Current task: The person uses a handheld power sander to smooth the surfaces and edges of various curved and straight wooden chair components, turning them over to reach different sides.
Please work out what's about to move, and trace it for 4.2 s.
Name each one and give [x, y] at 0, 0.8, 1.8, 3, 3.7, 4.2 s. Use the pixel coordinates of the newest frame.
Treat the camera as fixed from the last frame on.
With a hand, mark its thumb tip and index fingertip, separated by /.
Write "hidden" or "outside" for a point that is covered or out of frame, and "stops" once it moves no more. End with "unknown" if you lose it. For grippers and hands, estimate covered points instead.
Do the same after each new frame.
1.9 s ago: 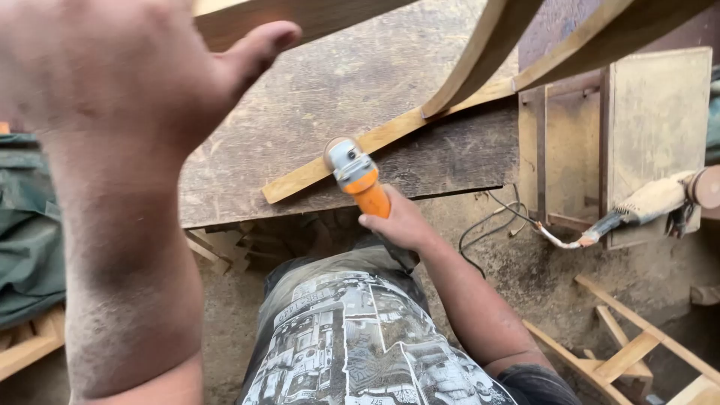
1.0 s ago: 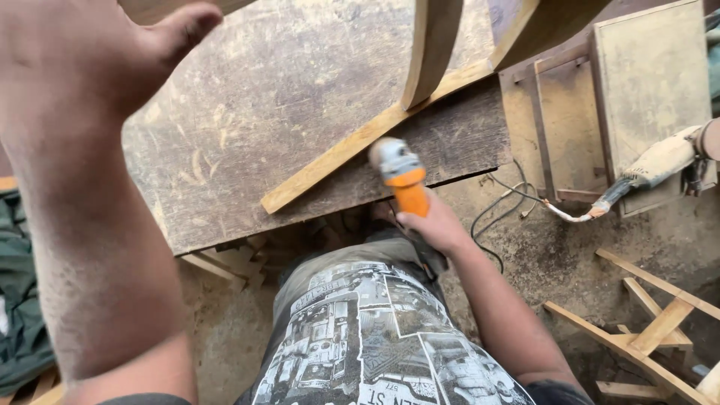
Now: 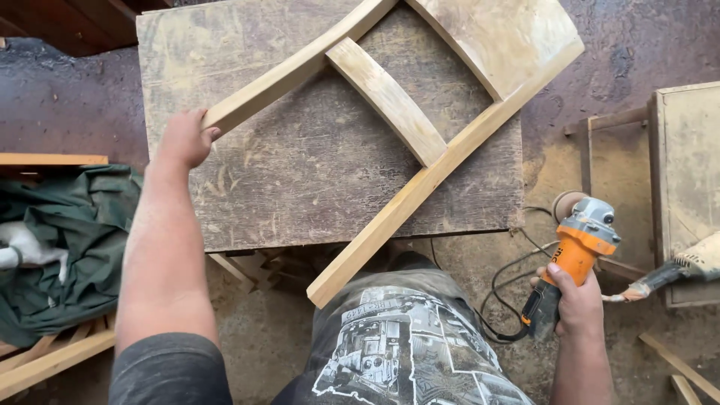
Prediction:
orange angle grinder sander: [574, 256] [600, 234] [605, 212] [488, 211] [417, 200] [416, 188]
wooden chair back frame: [388, 99] [385, 101] [344, 94] [269, 131] [251, 147] [267, 146]
left hand: [218, 130]/[209, 119] [396, 213]/[396, 194] [259, 159]/[205, 130] [194, 189]/[146, 177] [151, 148]/[144, 191] [150, 160]/[142, 199]
right hand: [554, 267]/[559, 259] [581, 241]/[580, 235] [583, 222]/[584, 213] [465, 267]/[473, 229] [394, 255]/[405, 210] [403, 245]/[409, 197]

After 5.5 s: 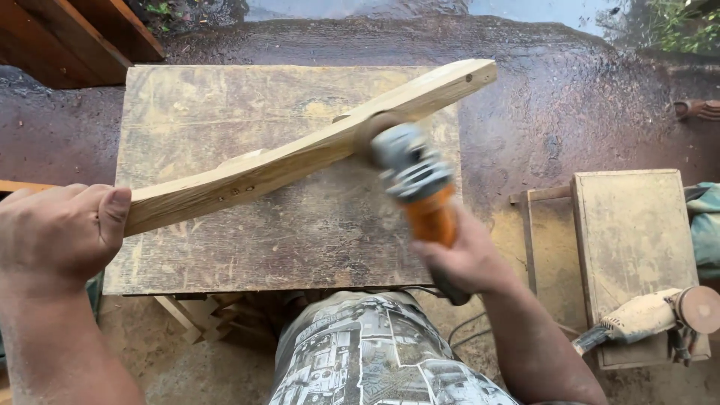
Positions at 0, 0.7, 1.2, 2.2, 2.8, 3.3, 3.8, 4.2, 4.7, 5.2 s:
orange angle grinder sander: [424, 200] [446, 180] [398, 191] [520, 128] [505, 135] [441, 176] [388, 205] [510, 141] [514, 142] [359, 214]
wooden chair back frame: [264, 174] [263, 172] [256, 172] [262, 164] [251, 164] [250, 162] [246, 170] [246, 172] [261, 167] [228, 181]
left hand: [122, 190]/[108, 208] [130, 179]/[114, 199] [119, 186]/[111, 201] [112, 177]/[100, 198] [100, 179]/[92, 197] [115, 168]/[100, 185] [115, 173]/[100, 193] [121, 178]/[104, 200] [118, 182]/[110, 197] [97, 194]/[87, 216]
right hand: [414, 249]/[416, 204] [432, 228]/[433, 186] [407, 239]/[404, 194] [496, 167]/[495, 145] [486, 175]/[485, 146] [434, 222]/[434, 184] [398, 254]/[394, 216] [491, 179]/[491, 155] [494, 184]/[494, 156] [356, 267]/[360, 219]

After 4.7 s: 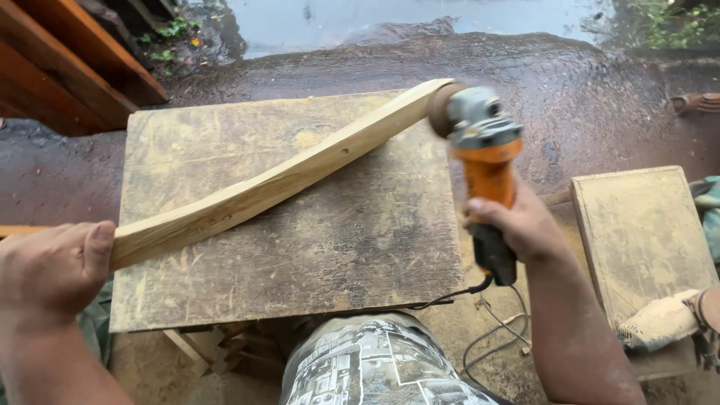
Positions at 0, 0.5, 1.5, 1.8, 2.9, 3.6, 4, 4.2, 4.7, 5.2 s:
orange angle grinder sander: [487, 165] [338, 244] [125, 328] [233, 292] [100, 345] [138, 332] [249, 292] [273, 278] [219, 292] [190, 299]
wooden chair back frame: [248, 200] [212, 217] [181, 217] [145, 226] [171, 213] [212, 196] [203, 196] [204, 193] [209, 198] [150, 209]
left hand: [105, 225]/[100, 238] [82, 238]/[75, 258] outside outside outside outside outside outside outside outside
right hand: [470, 208]/[471, 179] [336, 297]/[340, 249] [127, 384]/[139, 320] [206, 347]/[234, 298] [101, 401]/[119, 341] [128, 398]/[158, 328] [217, 350]/[249, 292] [238, 326]/[275, 278] [191, 358]/[224, 296] [173, 364]/[201, 299]

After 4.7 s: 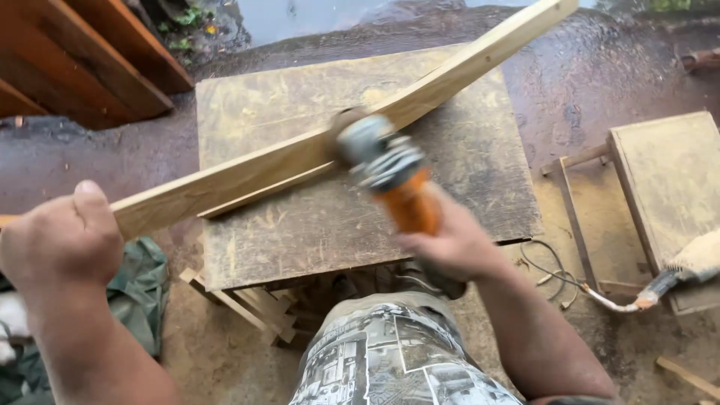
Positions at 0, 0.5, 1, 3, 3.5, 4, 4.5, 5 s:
orange angle grinder sander: [403, 191] [366, 210] [475, 144] [601, 264] [611, 265] [625, 277] [665, 324] [525, 253]
wooden chair back frame: [332, 144] [288, 157] [323, 144] hidden hidden [445, 128] [425, 96] [442, 122]
left hand: [83, 197]/[89, 218] [40, 223]/[58, 249] [44, 215]/[65, 231] unknown
right hand: [397, 244]/[396, 202] [371, 260]/[367, 214] [468, 183]/[462, 155] [592, 266]/[577, 261] [603, 267]/[590, 257] [614, 283]/[603, 276] [646, 333]/[648, 313] [505, 286]/[514, 261]

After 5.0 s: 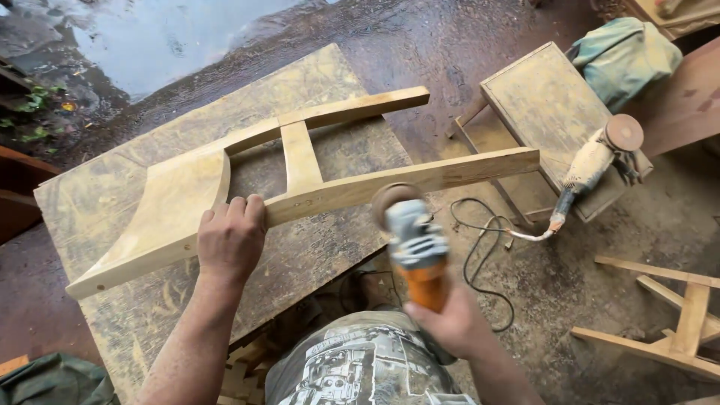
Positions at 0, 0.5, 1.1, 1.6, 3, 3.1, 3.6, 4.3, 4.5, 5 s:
orange angle grinder sander: [422, 267] [455, 267] [422, 274] [433, 273] [470, 273] [517, 269] [480, 284] [536, 261] [514, 265] [507, 259]
wooden chair back frame: [299, 163] [304, 177] [303, 178] [292, 182] [285, 188] [283, 190] [285, 187] [285, 186] [286, 189] [293, 176]
left hand: [258, 210]/[253, 211] [258, 214]/[252, 223] [244, 224]/[240, 232] [229, 233]/[223, 244] [224, 250]/[206, 257] [223, 252]/[204, 258] [227, 249]/[203, 249] [223, 248]/[207, 255] [222, 247]/[212, 256] [233, 228]/[232, 231]
right hand: [409, 309]/[417, 276] [435, 297]/[450, 265] [416, 314]/[430, 277] [426, 311]/[443, 270] [455, 309]/[467, 275] [488, 298]/[493, 275] [461, 316]/[474, 281] [508, 290]/[515, 267] [494, 295]/[503, 269] [482, 289]/[494, 265]

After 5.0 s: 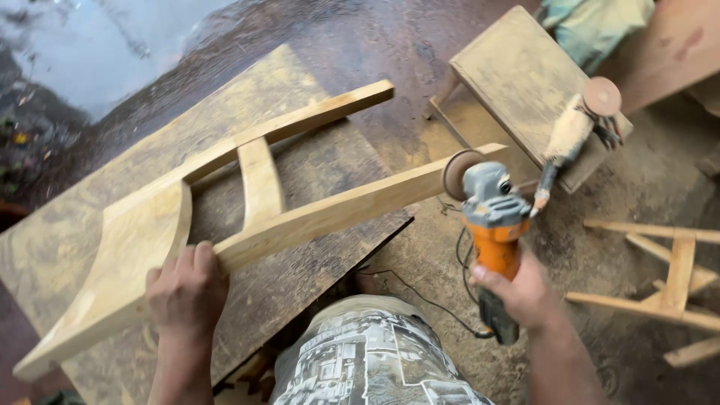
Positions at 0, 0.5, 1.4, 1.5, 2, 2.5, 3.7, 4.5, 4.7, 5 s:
orange angle grinder sander: [497, 236] [360, 268] [495, 226] [503, 220] [400, 265] [487, 231] [479, 243] [313, 310] [334, 279] [386, 243]
wooden chair back frame: [260, 186] [237, 177] [233, 178] [234, 179] [266, 185] [268, 188] [258, 209] [281, 190] stops
left hand: [205, 254]/[205, 258] [213, 232]/[212, 238] [213, 232]/[209, 240] [212, 236]/[209, 244] [214, 257]/[207, 262] [212, 266]/[205, 277] [294, 282]/[292, 269] [321, 329]/[331, 306] [350, 296]/[354, 283] [401, 256]/[396, 252]
right hand: [476, 272]/[484, 243] [353, 308]/[362, 258] [475, 250]/[480, 232] [480, 246]/[485, 229] [399, 312]/[408, 267] [464, 273]/[474, 234] [471, 266]/[473, 250] [327, 346]/[323, 307] [347, 322]/[339, 280] [398, 277]/[390, 255]

